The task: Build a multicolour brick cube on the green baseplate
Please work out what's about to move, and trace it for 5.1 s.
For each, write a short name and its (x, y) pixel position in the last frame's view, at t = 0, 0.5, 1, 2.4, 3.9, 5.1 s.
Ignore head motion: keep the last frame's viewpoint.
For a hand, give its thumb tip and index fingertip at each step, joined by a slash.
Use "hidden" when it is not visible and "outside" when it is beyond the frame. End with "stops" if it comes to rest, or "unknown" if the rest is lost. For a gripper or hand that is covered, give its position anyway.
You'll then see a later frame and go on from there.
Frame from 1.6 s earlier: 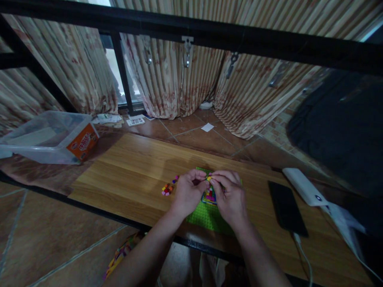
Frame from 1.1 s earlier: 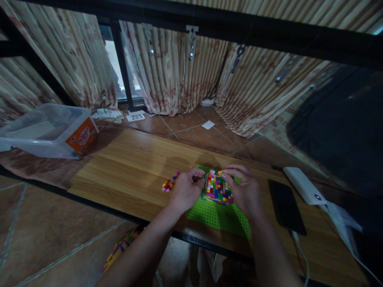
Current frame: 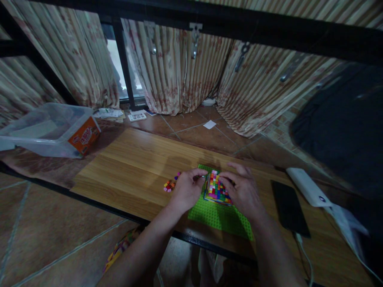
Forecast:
yellow brick: (218, 176) (229, 169) (233, 169) stops
left hand: (203, 179)/(210, 174) (206, 177)/(212, 173) (213, 175)/(220, 175) (215, 172)/(217, 168) (202, 167)/(206, 162) (217, 175)/(223, 174)
right hand: (222, 177)/(218, 177) (233, 171)/(229, 170) (237, 171)/(233, 171) stops

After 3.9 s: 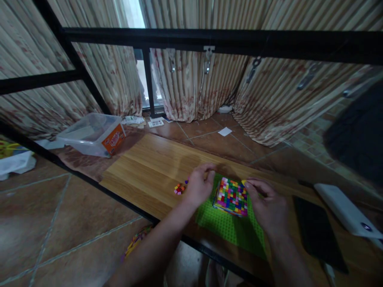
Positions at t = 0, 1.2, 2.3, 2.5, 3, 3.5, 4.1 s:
yellow brick: (244, 182) (244, 179) (242, 181) (241, 182) (240, 182) (234, 182) (234, 183)
left hand: (212, 173)/(216, 169) (227, 182)/(233, 181) (235, 183)/(233, 180) (234, 183)/(232, 180) (234, 182)/(233, 180) (231, 186)/(231, 180) (229, 186)/(232, 183)
right hand: (247, 184)/(245, 184) (249, 181)/(244, 181) (248, 183)/(243, 183) (245, 183)/(241, 183) (245, 184)/(241, 184) (239, 184)/(234, 184) (239, 185)/(235, 184)

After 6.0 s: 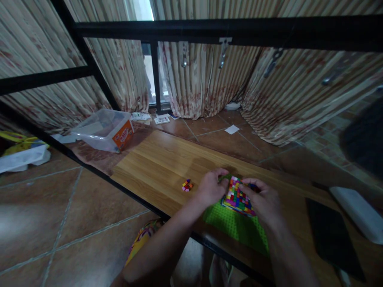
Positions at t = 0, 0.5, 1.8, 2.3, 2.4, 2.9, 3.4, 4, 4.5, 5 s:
right hand: (238, 183)/(241, 182) (253, 181)/(253, 180) (245, 183)/(241, 179) (239, 181)/(236, 179) (241, 180)/(239, 179) (238, 181)/(235, 180) (241, 179)/(240, 178) (239, 178)/(237, 178) stops

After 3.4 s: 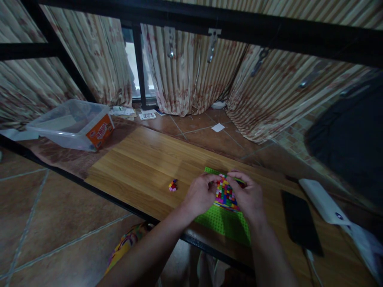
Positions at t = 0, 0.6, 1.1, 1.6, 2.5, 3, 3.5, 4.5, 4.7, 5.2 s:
purple brick: hidden hidden hidden hidden (196, 175) (217, 177) (221, 175) (219, 176) hidden hidden
left hand: (215, 185)/(225, 181) (216, 188)/(226, 182) (217, 188)/(226, 182) (189, 176)/(193, 177) (196, 176)/(199, 178) (215, 178)/(220, 177) (218, 178)/(222, 178) (216, 179)/(222, 174) (205, 177)/(212, 173) (167, 186)/(175, 187)
right hand: (228, 177)/(227, 176) (226, 176)/(225, 176) (224, 175)/(223, 175) (224, 176)/(224, 176) (234, 172)/(230, 173) (234, 173)/(230, 174) (234, 174)/(229, 174) (223, 174)/(220, 176) (223, 175)/(222, 176) (238, 172)/(237, 173)

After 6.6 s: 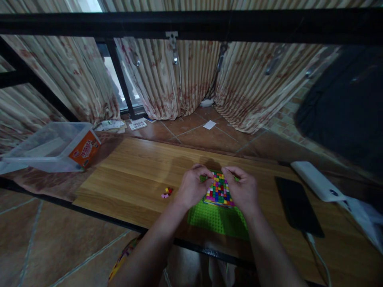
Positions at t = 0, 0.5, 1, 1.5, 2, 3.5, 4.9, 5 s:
left hand: (212, 179)/(215, 179) (212, 179)/(212, 177) (209, 184)/(212, 176) (161, 186)/(168, 184) (166, 195)/(169, 193) (207, 178)/(212, 169) (159, 186)/(163, 185) (162, 196)/(164, 196)
right hand: (224, 169)/(220, 171) (214, 173)/(214, 172) (212, 174)/(214, 174) (212, 175)/(214, 174) (222, 169)/(220, 170) (213, 173)/(214, 172) (179, 192)/(172, 188) (175, 193)/(169, 190)

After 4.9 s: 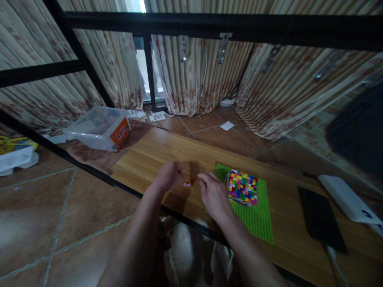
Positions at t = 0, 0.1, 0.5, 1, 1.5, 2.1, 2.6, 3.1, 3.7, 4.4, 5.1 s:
light pink brick: (188, 184) hidden hidden hidden hidden hidden hidden hidden (222, 174) (237, 175) (236, 172)
left hand: (182, 174)/(186, 174) (185, 183)/(186, 184) (186, 182)/(192, 184) (189, 181)/(193, 184) (201, 176)/(202, 179) (219, 177)/(221, 179) (215, 175)/(217, 177) (216, 176)/(218, 177) (221, 176)/(223, 177) (242, 179)/(238, 179) (242, 178)/(236, 184)
right hand: (203, 181)/(196, 177) (198, 183)/(191, 179) (196, 180)/(190, 182) (198, 180)/(191, 180) (238, 176)/(230, 176) (248, 182)/(242, 182) (249, 181)/(245, 181) (245, 177)/(245, 175) (244, 178)/(244, 174) (242, 179)/(234, 172) (242, 180)/(236, 176)

